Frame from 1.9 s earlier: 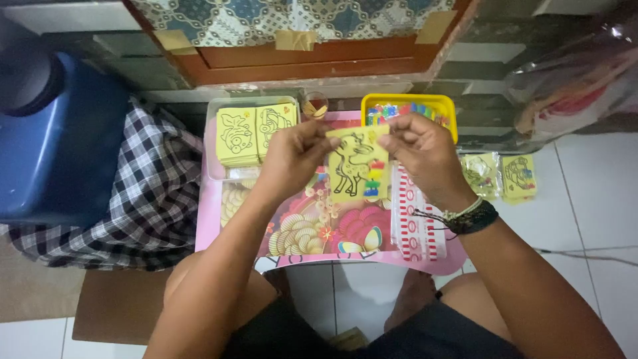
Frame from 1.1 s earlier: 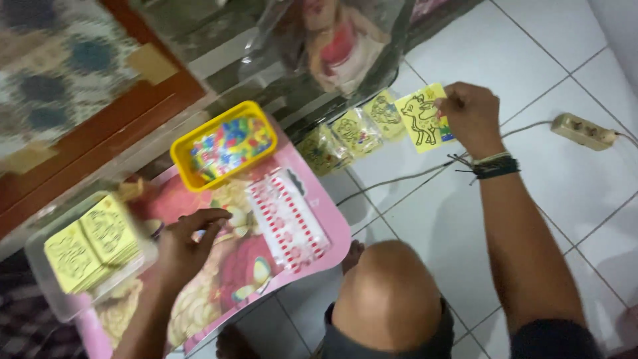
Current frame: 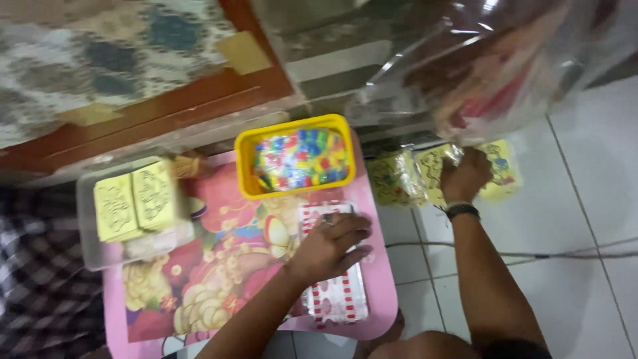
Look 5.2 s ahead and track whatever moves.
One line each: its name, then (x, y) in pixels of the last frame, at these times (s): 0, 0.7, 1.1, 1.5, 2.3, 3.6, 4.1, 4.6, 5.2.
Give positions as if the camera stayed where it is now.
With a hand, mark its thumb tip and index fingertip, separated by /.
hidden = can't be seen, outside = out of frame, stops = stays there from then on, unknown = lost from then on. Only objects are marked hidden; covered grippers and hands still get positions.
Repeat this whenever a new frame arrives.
yellow fish card: (115, 206) (115, 206) (115, 206) (109, 205) outside (349, 240) (359, 214) (334, 205) (304, 195)
clear plastic sleeve: hidden hidden hidden hidden hidden (329, 254) (305, 268) (307, 262) (279, 205)
left hand: (370, 250)/(366, 238) (125, 239)/(115, 201) (27, 250)/(17, 223) outside outside/(29, 227) (303, 212)/(309, 201) (282, 225)/(285, 218) (286, 240)/(284, 237) (322, 243)/(301, 202)
right hand: (448, 159)/(461, 149) (224, 198)/(225, 184) (153, 221)/(135, 202) (146, 210)/(136, 198) (29, 229)/(9, 227) (371, 202)/(375, 192) (405, 202)/(369, 179) (316, 206)/(328, 210) (333, 162)/(339, 170)

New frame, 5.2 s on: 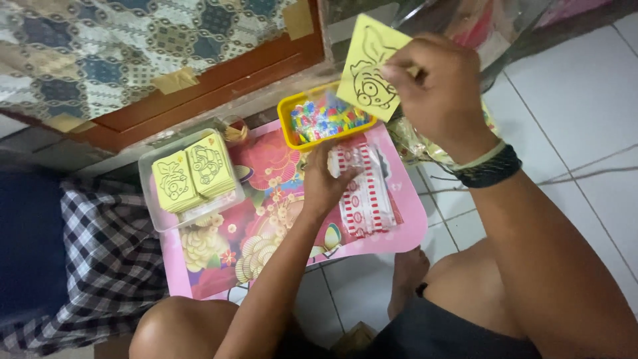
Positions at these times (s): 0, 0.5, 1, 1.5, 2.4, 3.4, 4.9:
yellow fish card: (375, 70) (275, 142) (245, 133) (250, 137) (258, 105) (259, 152) (261, 111)
clear plastic sleeve: (344, 105) (216, 113) (229, 168) (247, 173) (259, 188) (256, 166) (272, 189)
left hand: (359, 172)/(337, 142) (228, 129)/(231, 114) (224, 180)/(230, 171) (252, 176)/(261, 164) (261, 183)/(257, 181) (240, 167)/(247, 152) (267, 186)/(268, 170)
right hand: (383, 60)/(387, 66) (283, 134)/(290, 136) (263, 155)/(260, 132) (266, 143)/(268, 144) (283, 110)/(288, 94) (264, 146)/(267, 155) (279, 117)/(280, 87)

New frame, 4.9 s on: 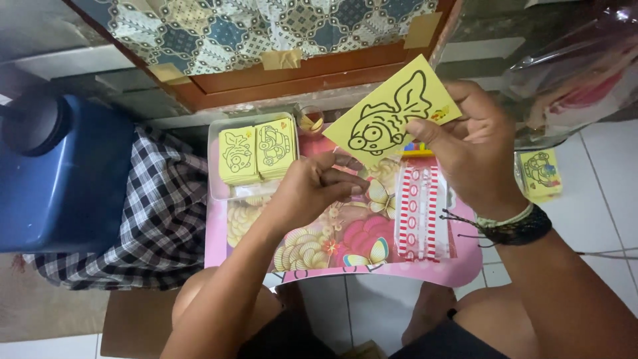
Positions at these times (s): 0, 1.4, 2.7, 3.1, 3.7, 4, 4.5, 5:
yellow fish card: (392, 114) (382, 142) (351, 199) (341, 192) (274, 152) (290, 157) (290, 160) (290, 163)
clear plastic sleeve: (361, 191) (358, 195) (354, 186) (345, 181) (272, 136) (290, 141) (291, 144) (290, 149)
left hand: (358, 188)/(361, 172) (357, 186)/(368, 180) (360, 191)/(343, 112) (341, 179)/(354, 152) (264, 144)/(260, 113) (282, 150)/(279, 120) (280, 153)/(281, 121) (279, 156)/(282, 127)
right hand: (410, 125)/(421, 95) (399, 144)/(393, 112) (374, 164)/(373, 163) (357, 172)/(354, 164) (392, 134)/(389, 130) (371, 140)/(368, 142) (416, 128)/(408, 127) (415, 133)/(410, 129)

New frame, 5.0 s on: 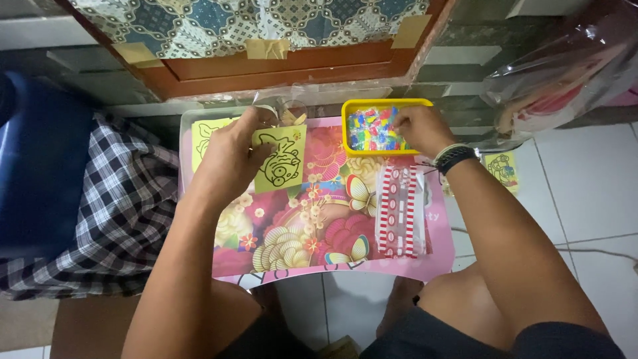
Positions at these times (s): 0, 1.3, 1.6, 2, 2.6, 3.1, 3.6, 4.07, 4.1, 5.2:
yellow fish card: (279, 159) (325, 185) (323, 185) (323, 182) (315, 181) (324, 124) (314, 108) (307, 108) (306, 108) (330, 116)
clear plastic sleeve: (280, 144) (329, 174) (327, 173) (327, 172) (323, 171) (340, 113) (332, 99) (326, 104) (325, 103) (344, 116)
strip of small colored sand packets: (396, 122) (365, 144) (367, 141) (345, 164) (345, 152) (345, 140) (331, 133) (319, 130) (317, 129) (320, 143)
left hand: (267, 150)/(273, 120) (324, 179)/(333, 161) (324, 180)/(335, 163) (325, 177)/(333, 161) (322, 169)/(317, 156) (308, 146)/(305, 127) (300, 129)/(304, 121) (314, 140)/(290, 116) (312, 139)/(288, 116) (326, 151)/(302, 106)
right hand: (399, 132)/(394, 128) (356, 150)/(351, 146) (360, 147)/(358, 141) (347, 156)/(344, 157) (336, 183)/(349, 170) (370, 119)/(366, 123) (366, 109)/(363, 125) (361, 118)/(359, 123) (362, 120)/(361, 121) (351, 147)/(353, 143)

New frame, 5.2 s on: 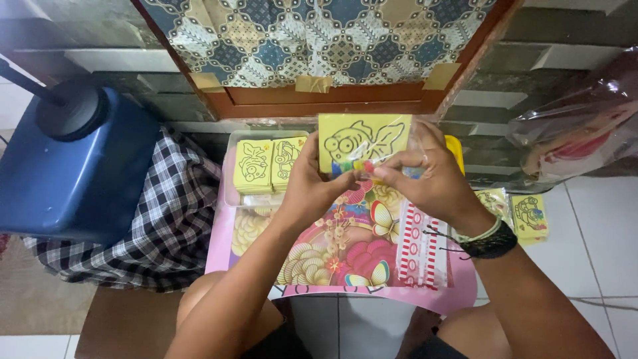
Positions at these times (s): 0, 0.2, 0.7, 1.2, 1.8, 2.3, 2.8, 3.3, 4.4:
yellow fish card: (364, 144) (364, 139) (366, 139) (359, 136) (342, 131) (333, 125) (267, 91) (256, 84) (259, 86)
clear plastic sleeve: (377, 145) (377, 140) (379, 141) (373, 137) (360, 131) (349, 124) (281, 89) (270, 79) (275, 80)
strip of small colored sand packets: (353, 167) (351, 161) (347, 162) (337, 161) (326, 153) (317, 149) (255, 120) (244, 116) (252, 118)
left hand: (357, 174)/(339, 134) (346, 171)/(337, 133) (355, 169)/(345, 139) (353, 162)/(344, 142) (341, 152)/(331, 140) (331, 143)/(322, 138) (268, 111)/(257, 104) (257, 106)/(248, 98) (263, 111)/(254, 101)
right hand: (381, 172)/(383, 169) (388, 168)/(385, 161) (378, 172)/(372, 161) (381, 174)/(380, 163) (395, 145)/(397, 140) (382, 137)/(379, 132) (355, 140)/(353, 134) (337, 140)/(338, 140) (344, 138)/(340, 135)

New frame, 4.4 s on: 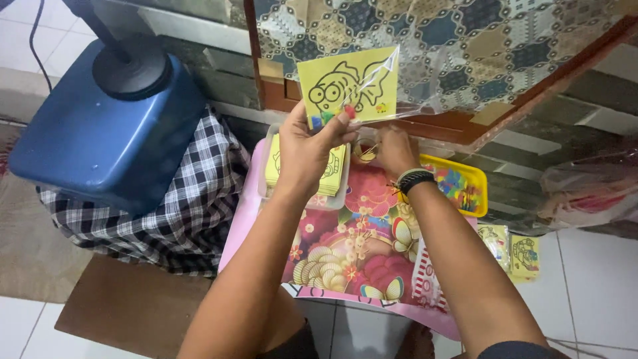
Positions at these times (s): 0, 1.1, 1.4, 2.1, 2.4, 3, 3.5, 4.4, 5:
yellow fish card: (349, 88) (357, 93) (397, 126) (445, 179) (445, 182) (439, 182) (414, 164) (403, 155) (441, 179)
clear plastic sleeve: (367, 86) (375, 93) (416, 129) (458, 183) (455, 186) (450, 187) (431, 170) (430, 154) (454, 168)
strip of small colored sand packets: (332, 117) (339, 122) (373, 148) (419, 193) (417, 197) (413, 198) (397, 184) (400, 185) (451, 203)
thin wooden stick: hidden (433, 129) (506, 148) (479, 193) (453, 196) (440, 198) hidden hidden hidden
left hand: (348, 112)/(337, 100) (353, 117)/(343, 108) (390, 148)/(384, 133) (429, 202)/(426, 181) (429, 205)/(426, 183) (429, 198)/(422, 188) (403, 172)/(396, 171) (407, 174)/(390, 167) (406, 169)/(378, 140)
right hand: (382, 151)/(378, 147) (446, 134)/(446, 132) (536, 159)/(539, 160) (478, 197)/(481, 189) (459, 199)/(460, 193) (446, 202)/(453, 194) (504, 176)/(508, 166) (491, 180)/(479, 176) (478, 178)/(471, 175)

